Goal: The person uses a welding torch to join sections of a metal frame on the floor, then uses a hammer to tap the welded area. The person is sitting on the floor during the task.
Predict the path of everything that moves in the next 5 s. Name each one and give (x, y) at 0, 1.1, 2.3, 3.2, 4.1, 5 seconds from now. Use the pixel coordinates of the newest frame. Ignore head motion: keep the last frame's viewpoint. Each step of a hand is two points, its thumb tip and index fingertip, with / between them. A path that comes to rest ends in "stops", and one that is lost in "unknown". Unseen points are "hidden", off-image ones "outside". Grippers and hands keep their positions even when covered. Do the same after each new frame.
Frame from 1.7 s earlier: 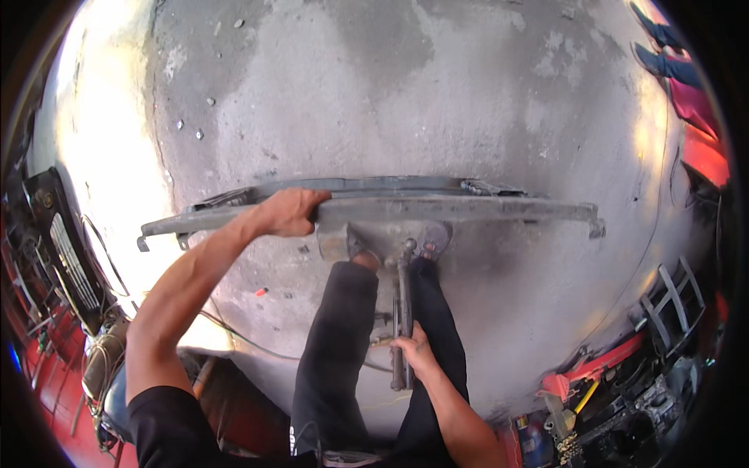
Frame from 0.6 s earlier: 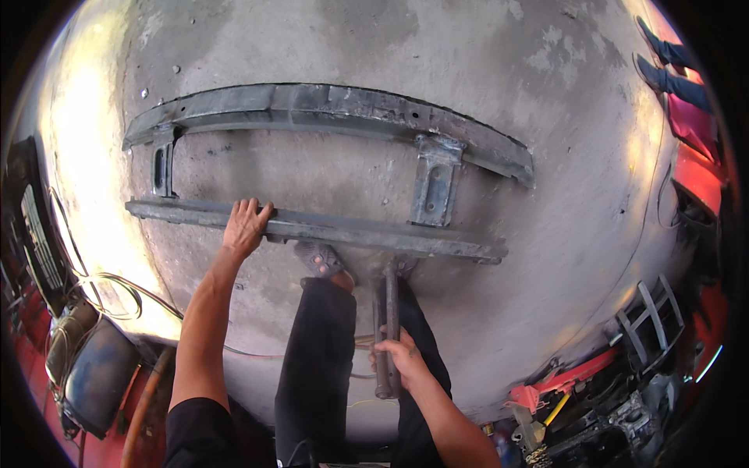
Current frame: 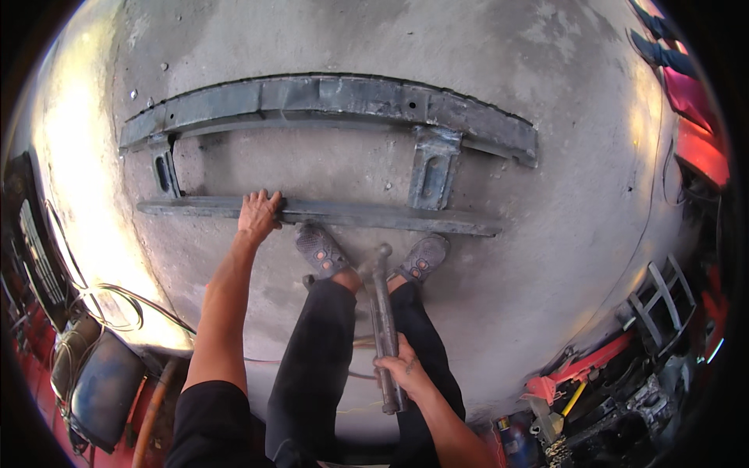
gray metal bumper frame: (328, 101) (318, 88) stops
bunch of hammers: (384, 328) (259, 291) (235, 246) stops
left hand: (278, 224)/(277, 195) (270, 289)/(266, 279) (294, 334)/(293, 320) outside (256, 326)/(258, 310) (331, 209)/(317, 191)
right hand: (377, 360)/(383, 340) (302, 369)/(295, 334) (400, 398)/(399, 377) outside/(427, 459) (464, 375)/(464, 369) (469, 345)/(469, 342)

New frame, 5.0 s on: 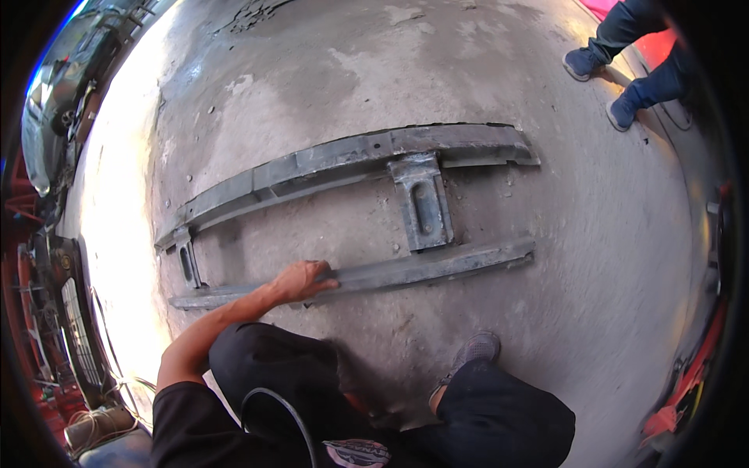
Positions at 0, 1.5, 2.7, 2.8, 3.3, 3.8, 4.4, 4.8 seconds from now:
brass welding torch: hidden (624, 194) (501, 207) (494, 214) (461, 254) (464, 291) (451, 299) (450, 299)
small red lighter: hidden (250, 395) (491, 256) (499, 265) (496, 286) (420, 180) (419, 176) (429, 195)
left hand: (338, 284)/(325, 273) (250, 400)/(239, 391) (503, 260)/(491, 264) (516, 266)/(504, 269) (513, 273)/(503, 272) (409, 164)/(421, 168) (403, 160)/(420, 178) (424, 177)/(431, 200)
right hand: (557, 410)/(558, 408) (645, 235)/(642, 221) (519, 283)/(525, 236) (518, 286)/(527, 239) (519, 302)/(523, 257) (531, 336)/(525, 288) (526, 337)/(514, 293) (525, 334)/(516, 290)

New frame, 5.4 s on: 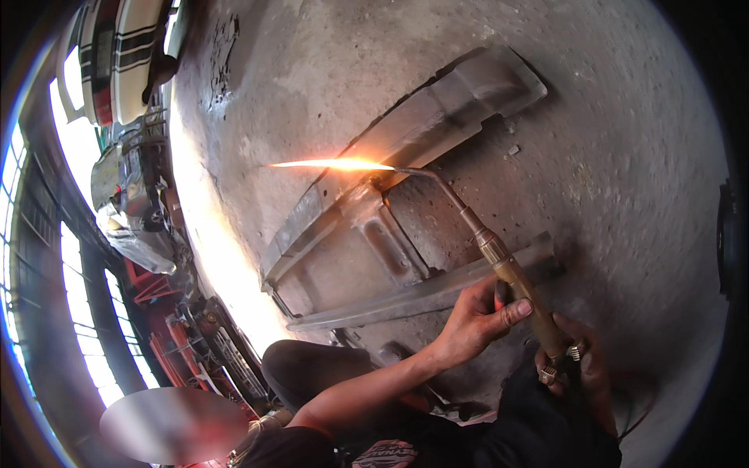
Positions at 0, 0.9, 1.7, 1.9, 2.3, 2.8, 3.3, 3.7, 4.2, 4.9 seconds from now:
brass welding torch: (511, 275) (496, 266) (482, 268) (475, 264) (471, 266) (469, 266) stops
small red lighter: (500, 298) (485, 288) (472, 287) (467, 285) (456, 285) (454, 285) stops
left hand: (529, 307)/(529, 290) (514, 289)/(507, 281) (493, 286)/(489, 292) (485, 282)/(487, 288) (473, 278)/(483, 285) (472, 280)/(486, 284) (471, 279)/(484, 284) (470, 280)/(484, 285) (468, 280)/(480, 285) (463, 281)/(477, 289)
right hand: (578, 364)/(557, 311) (563, 341)/(539, 301) (546, 336)/(521, 300) (535, 339)/(513, 299) (529, 338)/(507, 298) (528, 340)/(506, 298) stops

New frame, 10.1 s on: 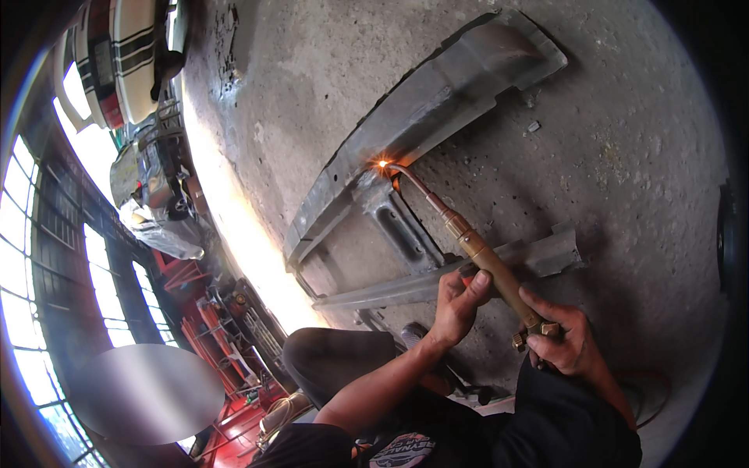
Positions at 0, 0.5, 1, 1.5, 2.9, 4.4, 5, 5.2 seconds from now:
brass welding torch: (480, 252) (480, 252) (480, 251) (482, 252) (487, 247) (506, 246) stops
small red lighter: (467, 276) (467, 278) (466, 277) (468, 276) (474, 277) (490, 280) (497, 272) (496, 272)
left hand: (482, 272)/(498, 274) (483, 275)/(498, 276) (483, 273)/(498, 273) (483, 270)/(499, 276) (490, 270)/(504, 276) (506, 273)/(525, 276) (510, 268)/(530, 272) (511, 268)/(529, 273)
right hand: (538, 344)/(522, 292) (537, 343)/(522, 291) (537, 341)/(522, 290) (535, 342)/(522, 290) (546, 336)/(530, 285) (551, 341)/(546, 284) stops

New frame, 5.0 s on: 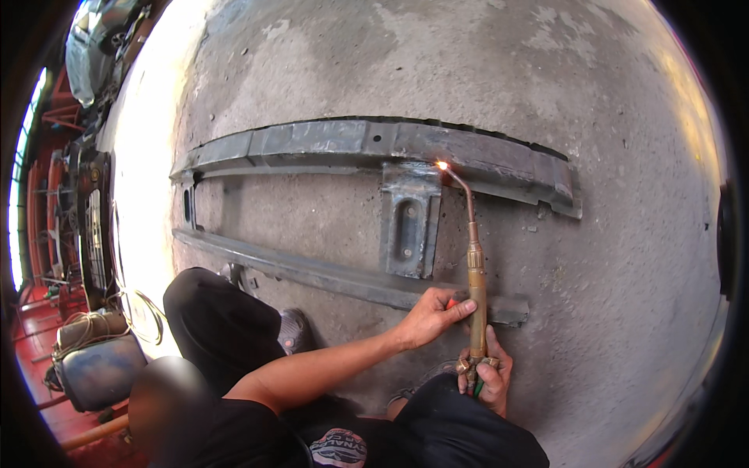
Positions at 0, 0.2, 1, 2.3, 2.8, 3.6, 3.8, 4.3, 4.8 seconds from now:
brass welding torch: (476, 284) (476, 285) (477, 284) (346, 212) (317, 192) (330, 165) (336, 166) stops
small red lighter: (452, 303) (451, 303) (452, 303) (344, 260) (343, 208) (338, 194) stops
left hand: (473, 305)/(475, 314) (473, 306)/(474, 315) (475, 304)/(476, 316) (320, 207)/(364, 288) (329, 172)/(346, 212) (320, 155)/(335, 181) (320, 154)/(335, 184) (322, 153)/(334, 185) (318, 156)/(328, 182)
right hand: (483, 366)/(490, 324) (483, 366)/(490, 323) (484, 366)/(491, 324) (261, 445)/(365, 312) (212, 272)/(296, 200) (192, 231)/(306, 157) (202, 233)/(318, 156) (202, 229)/(325, 154) (193, 239)/(331, 159)

